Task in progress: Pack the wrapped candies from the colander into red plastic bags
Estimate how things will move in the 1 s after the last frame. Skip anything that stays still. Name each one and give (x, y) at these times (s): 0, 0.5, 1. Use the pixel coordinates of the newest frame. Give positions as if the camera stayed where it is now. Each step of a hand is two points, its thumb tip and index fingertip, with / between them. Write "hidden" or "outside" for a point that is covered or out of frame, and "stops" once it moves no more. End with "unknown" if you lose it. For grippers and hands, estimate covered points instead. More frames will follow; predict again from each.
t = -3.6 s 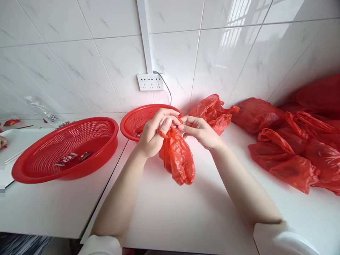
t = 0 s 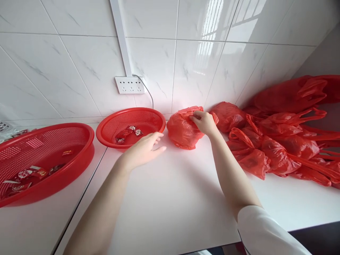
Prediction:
empty red plastic bag: (192, 115) (206, 122) (195, 139)
red bag stuffed with spare bags: (185, 130) (183, 140) (190, 114)
left hand: (167, 146)/(167, 136) (189, 148)/(185, 143) (174, 115)/(184, 119)
right hand: (191, 119)/(191, 123) (230, 99)/(226, 101) (227, 108)/(225, 112)

